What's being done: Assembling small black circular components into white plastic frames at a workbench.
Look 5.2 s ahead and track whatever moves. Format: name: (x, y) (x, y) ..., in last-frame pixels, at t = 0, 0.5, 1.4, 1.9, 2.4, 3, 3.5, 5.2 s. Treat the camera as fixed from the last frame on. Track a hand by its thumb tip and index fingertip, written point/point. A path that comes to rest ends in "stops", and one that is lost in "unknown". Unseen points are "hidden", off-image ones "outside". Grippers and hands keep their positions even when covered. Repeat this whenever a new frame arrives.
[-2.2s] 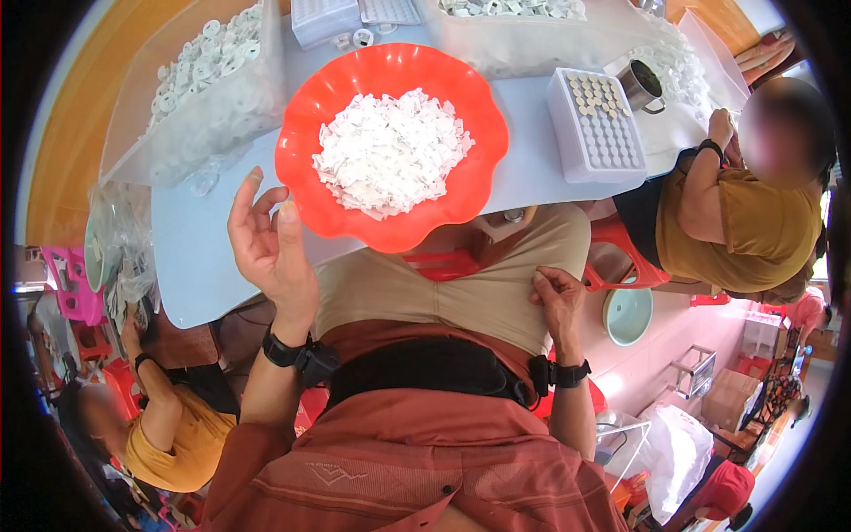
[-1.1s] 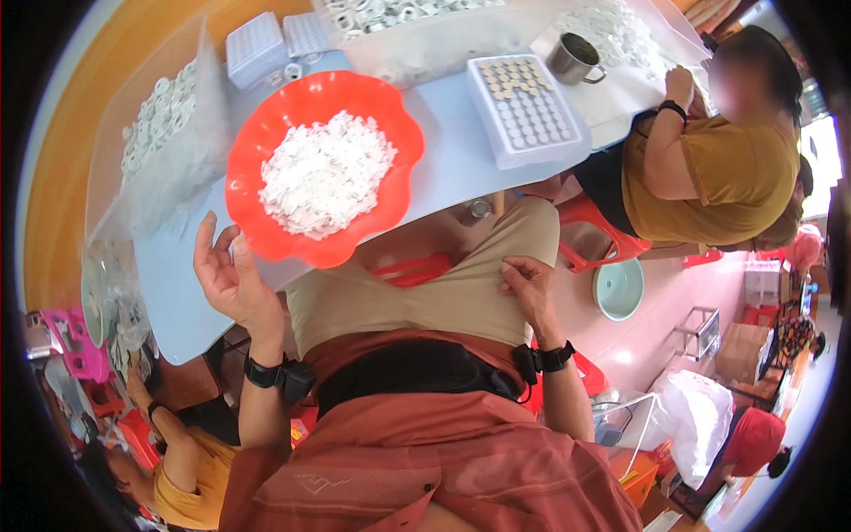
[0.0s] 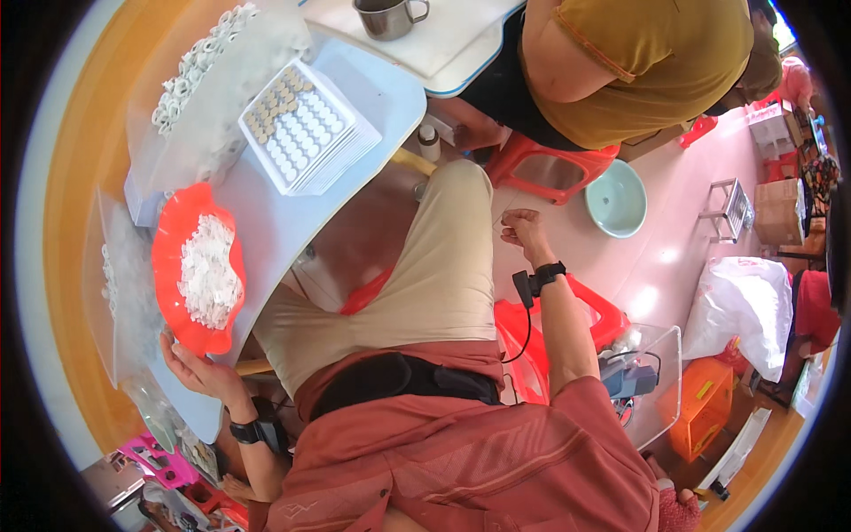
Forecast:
right hand: (506, 217)/(502, 215) (503, 237)/(503, 236) (466, 217)/(469, 217) (487, 231)/(489, 231) (496, 247)/(499, 246) (510, 229)/(513, 229) (514, 191)/(515, 192) (273, 280)/(261, 268)

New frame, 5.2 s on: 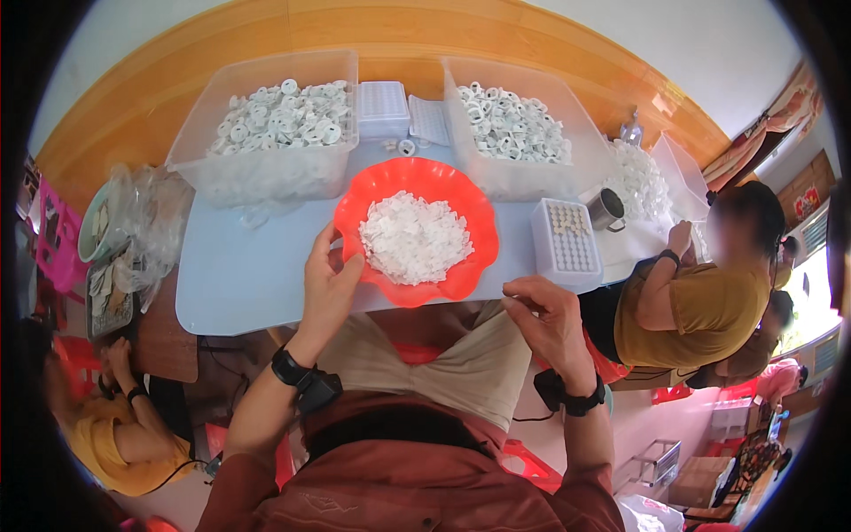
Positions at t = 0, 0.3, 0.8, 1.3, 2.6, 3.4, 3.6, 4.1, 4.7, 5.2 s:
left hand: (359, 255)/(346, 219) (359, 256)/(349, 214) (361, 253)/(349, 214) (363, 254)/(349, 218) (357, 253)/(345, 220) (358, 254)/(345, 221) (359, 254)/(346, 221) (364, 260)/(348, 224) (366, 277)/(348, 238) (367, 274)/(349, 235)
right hand: (512, 303)/(509, 289) (515, 325)/(513, 309) (530, 322)/(529, 307) (529, 318)/(529, 304) (524, 297)/(527, 279) (531, 314)/(536, 294) (531, 313)/(535, 292) (507, 130)/(512, 107) (471, 135)/(459, 99) (462, 126)/(451, 97)

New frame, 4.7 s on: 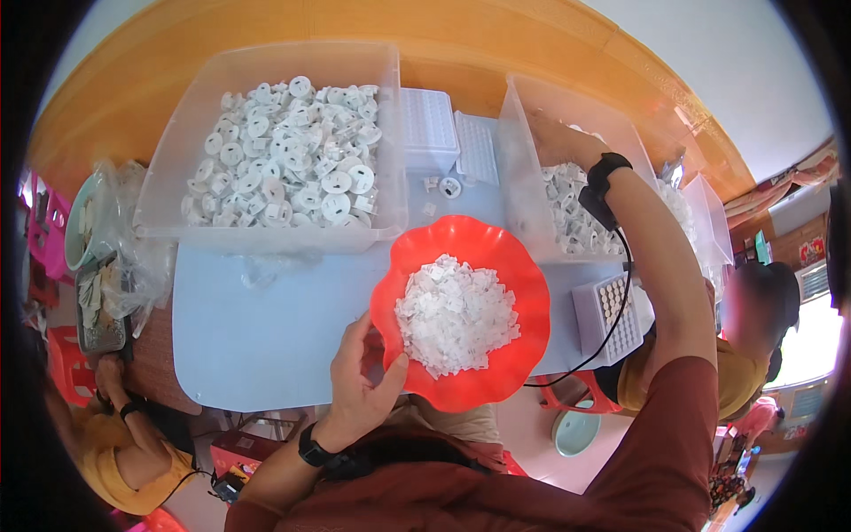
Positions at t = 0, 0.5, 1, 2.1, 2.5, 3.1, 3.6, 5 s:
handful of white plastic frames: hidden hidden hidden (579, 123) (470, 283) (460, 297) stops
handful of white plastic frames: hidden hidden hidden hidden hidden hidden (553, 196) (543, 238)
right hand: (521, 169)/(510, 119) (513, 157)/(503, 118) (509, 152)/(506, 127) (574, 155)/(560, 121) (483, 308)/(452, 270) (483, 303)/(463, 265) (545, 223)/(535, 171) (538, 264)/(529, 236)

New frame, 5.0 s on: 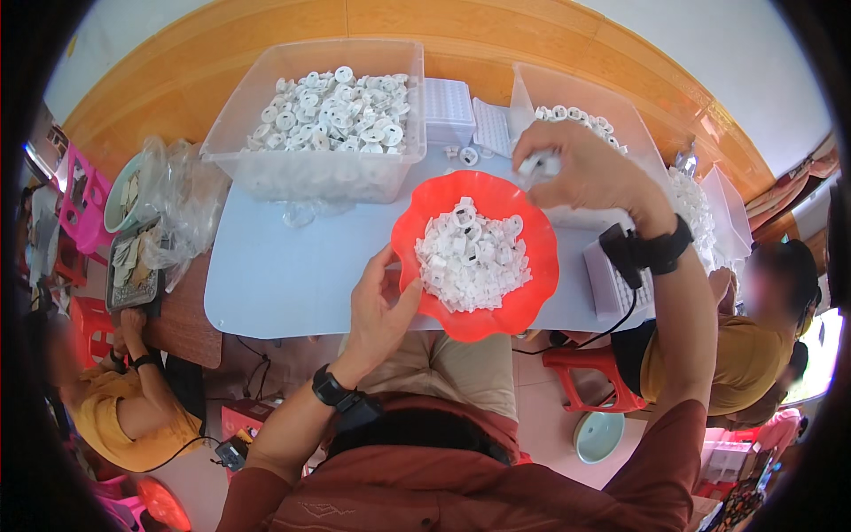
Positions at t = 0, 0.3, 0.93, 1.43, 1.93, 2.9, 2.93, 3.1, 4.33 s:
handful of white plastic frames: (540, 166) (488, 223) (489, 219) (489, 219) (489, 219) hidden hidden hidden hidden
round white plastic frame: hidden hidden hidden hidden hidden (448, 312) (449, 312) (450, 319) (475, 345)
left hand: (418, 282)/(402, 245) (416, 283)/(402, 242) (417, 283)/(404, 242) (418, 281)/(402, 242) (419, 280)/(402, 240) (438, 319)/(443, 289) (437, 320)/(442, 290) (433, 326)/(441, 297) (459, 348)/(467, 332)
right hand: (540, 196)/(532, 175) (496, 240)/(481, 213) (545, 177)/(540, 163) (466, 269)/(456, 251) (466, 283)/(452, 260) (468, 336)/(472, 304) (467, 337)/(471, 306) (463, 343)/(469, 309) (489, 347)/(485, 334)

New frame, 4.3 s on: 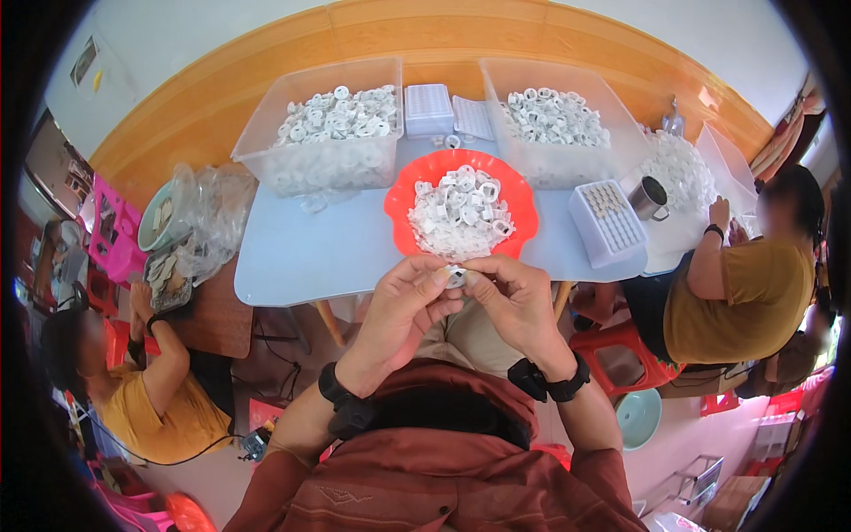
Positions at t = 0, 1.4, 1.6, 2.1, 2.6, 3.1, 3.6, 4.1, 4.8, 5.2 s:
round white plastic frame: (455, 277) (461, 281) (465, 285) (467, 283) (468, 288) (479, 290) (482, 294) (483, 296) (486, 302) (488, 304)
left hand: (438, 276)/(446, 264) (445, 276)/(461, 267) (449, 279)/(464, 268) (449, 279)/(467, 272) (448, 282)/(467, 275) (461, 286)/(477, 275) (466, 287)/(483, 278) (468, 291)/(482, 280) (471, 298)/(484, 287) (472, 300)/(483, 289)
right hand: (469, 279)/(465, 268) (476, 279)/(475, 267) (482, 281)/(477, 268) (482, 280)/(478, 268) (482, 281)/(479, 269) (487, 284)/(487, 270) (494, 288)/(492, 271) (547, 274)/(548, 259) (636, 228)/(636, 217) (632, 218)/(628, 206)

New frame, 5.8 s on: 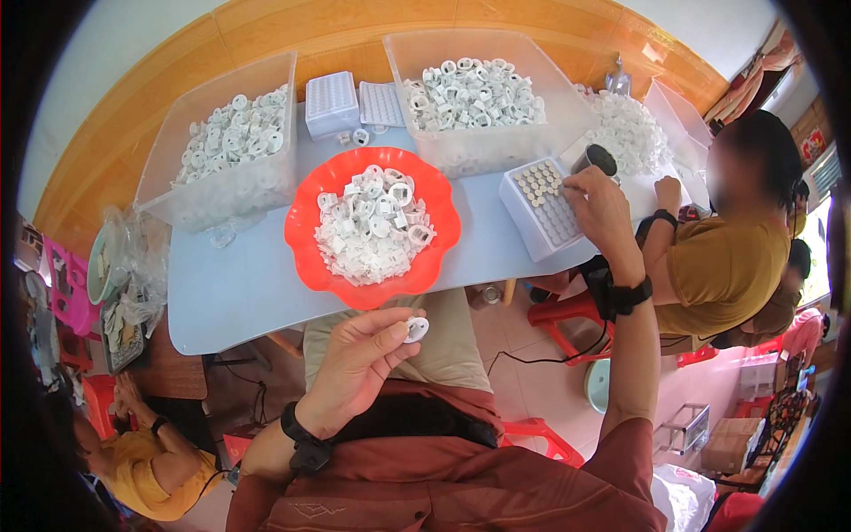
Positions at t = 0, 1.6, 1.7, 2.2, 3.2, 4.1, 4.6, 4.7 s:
round white plastic frame: (415, 330) (399, 320) (399, 320) (412, 329) (417, 335) stops
small round disc component: (561, 190) (403, 324) (403, 325) hidden hidden hidden hidden hidden
left hand: (397, 328)/(408, 311) (380, 323)/(394, 308) (380, 324)/(394, 308) (395, 336)/(404, 320) (400, 337)/(413, 323) unknown
right hand: (572, 191)/(570, 186) (415, 331)/(411, 323) (415, 330)/(411, 323) (416, 332)/(421, 317) (433, 334)/(430, 314) (543, 207)/(541, 202) (554, 206)/(551, 199) (554, 209)/(553, 202)

